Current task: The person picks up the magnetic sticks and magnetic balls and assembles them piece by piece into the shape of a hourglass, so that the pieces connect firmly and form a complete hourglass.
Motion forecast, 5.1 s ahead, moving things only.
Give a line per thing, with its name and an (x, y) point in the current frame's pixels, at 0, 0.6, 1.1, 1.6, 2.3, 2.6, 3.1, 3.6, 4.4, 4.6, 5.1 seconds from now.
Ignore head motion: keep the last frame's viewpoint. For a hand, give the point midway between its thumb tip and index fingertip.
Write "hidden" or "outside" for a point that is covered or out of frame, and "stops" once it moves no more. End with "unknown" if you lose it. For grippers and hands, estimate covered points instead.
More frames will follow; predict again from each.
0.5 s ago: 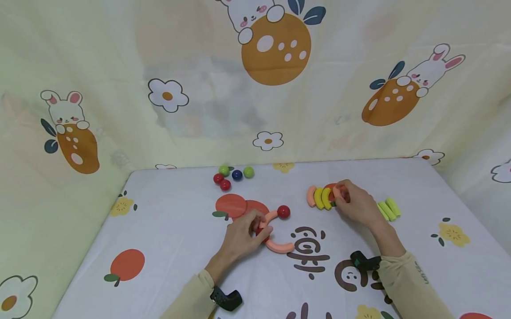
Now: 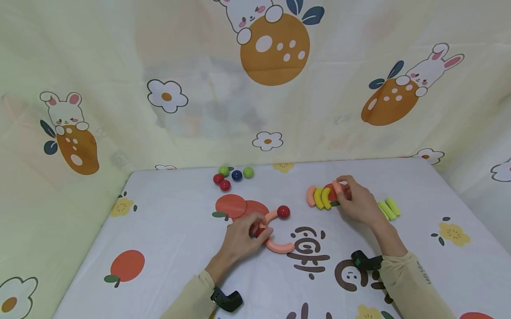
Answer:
pink curved magnetic stick: (339, 190) (331, 191) (326, 197) (320, 201) (308, 213) (305, 216) (301, 218) stops
right hand: (343, 186) (335, 184) (328, 191) (325, 196) (313, 206) (310, 210) (307, 213) (306, 213) (304, 215) (305, 215) (303, 206)

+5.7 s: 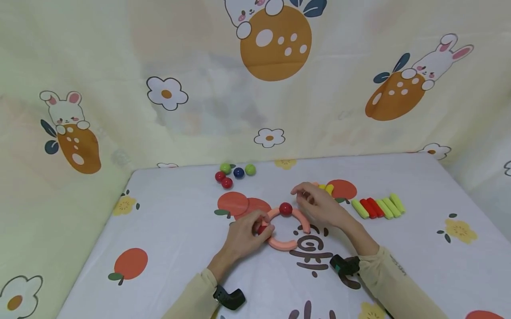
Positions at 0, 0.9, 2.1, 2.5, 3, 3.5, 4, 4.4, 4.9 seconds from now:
pink and red magnetic assembly: (275, 229) (276, 230) (275, 234) (277, 239) (277, 245) (277, 245) (277, 245) (277, 241) (278, 240)
red magnetic ball: (227, 183) (227, 183) (227, 183) (227, 183) (229, 183) (230, 184) (232, 187) (239, 186) (268, 184)
left hand: (278, 222) (275, 218) (279, 226) (282, 235) (282, 242) (282, 242) (282, 242) (282, 242) (278, 221)
right hand: (301, 196) (272, 184) (240, 184) (237, 186) (239, 185) (238, 187) (238, 190) (244, 187) (273, 185)

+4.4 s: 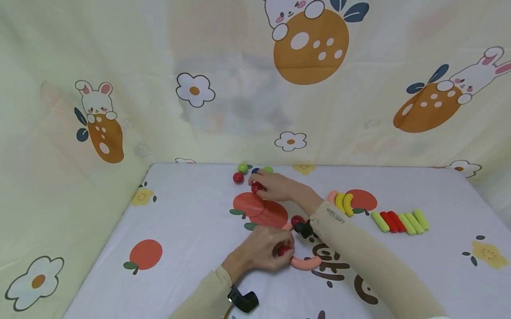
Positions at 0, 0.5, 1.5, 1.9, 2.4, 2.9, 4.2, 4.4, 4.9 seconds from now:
pink curved magnetic stick: hidden (318, 230) (314, 227) (310, 224) (306, 220) (302, 220) (295, 213) (294, 213) (292, 220)
red magnetic ball: (257, 187) (288, 188) (321, 224) (323, 226) (322, 229) (320, 233) (312, 221) (311, 221) (311, 226)
left hand: (299, 248) (296, 226) (313, 222) (308, 221) (301, 220) (300, 220) (303, 211) (302, 210) (300, 219)
right hand: (262, 189) (292, 189) (328, 223) (329, 224) (329, 227) (326, 231) (324, 246) (323, 243) (325, 242)

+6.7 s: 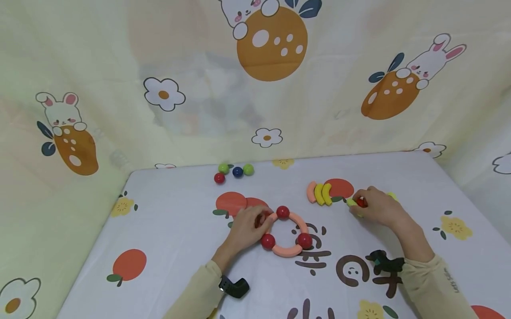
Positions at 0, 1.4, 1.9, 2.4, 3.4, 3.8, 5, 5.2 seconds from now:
light green magnetic stick: (352, 203) (325, 210) (313, 218) (306, 223) (304, 227) (303, 226) (301, 222) (301, 222)
right hand: (357, 204) (329, 206) (317, 215) (311, 220) (309, 228) (308, 231) (316, 229) (326, 220)

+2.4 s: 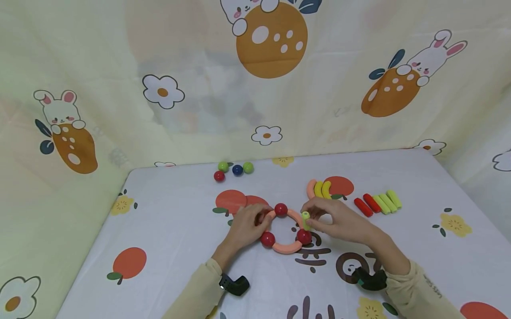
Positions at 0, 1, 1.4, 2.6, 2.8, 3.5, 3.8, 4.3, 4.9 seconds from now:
pink and red magnetic assembly: (286, 234) (286, 234) (286, 234) (285, 230) (285, 230) (283, 229) (276, 229) stops
pink curved magnetic stick: (269, 216) (269, 216) (269, 216) (265, 222) (264, 225) (260, 234) (258, 238) (269, 247) (276, 251)
red magnetic ball: (281, 210) (281, 210) (280, 210) (275, 210) (275, 210) (265, 220) (261, 225) (255, 232) (257, 239)
light green magnetic stick: (306, 221) (304, 225) (304, 224) (301, 220) (301, 220) (299, 218) (289, 212) (277, 204) (273, 206)
red magnetic stick: (363, 207) (363, 207) (363, 207) (363, 207) (363, 207) (364, 207) (363, 207) (358, 205) (346, 207)
left hand: (280, 211) (280, 211) (280, 212) (278, 208) (286, 204) (298, 212) (284, 210) (275, 212) (283, 209)
right hand: (311, 218) (309, 226) (308, 228) (316, 226) (326, 218) (363, 201) (362, 202) (360, 203) (350, 207)

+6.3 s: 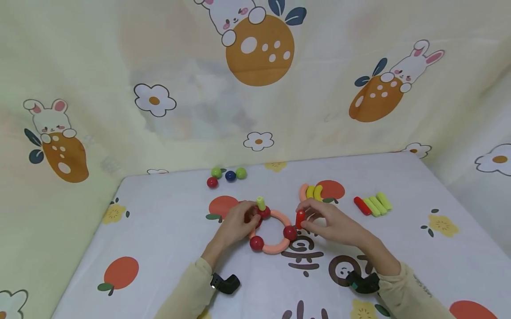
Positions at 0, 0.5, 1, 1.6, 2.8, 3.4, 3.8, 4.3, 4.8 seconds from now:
pink curved magnetic stick: (276, 249) (277, 247) (278, 247) (279, 248) (281, 249) (282, 249) (284, 246) (286, 239) (291, 235)
red magnetic ball: (256, 243) (258, 243) (258, 243) (260, 245) (262, 247) (262, 247) (265, 248) (268, 246) (275, 247)
light green magnetic stick: (261, 204) (260, 203) (261, 203) (259, 208) (261, 206) (261, 206) (258, 207) (255, 207) (254, 212)
red magnetic stick: (300, 219) (294, 221) (292, 221) (293, 222) (294, 221) (294, 222) (293, 218) (291, 212) (288, 208)
left hand: (269, 211) (268, 210) (268, 209) (270, 212) (272, 212) (267, 214) (262, 221) (261, 227) (252, 224)
right hand: (306, 218) (300, 220) (298, 221) (326, 204) (349, 204) (366, 198) (367, 199) (363, 200) (361, 200)

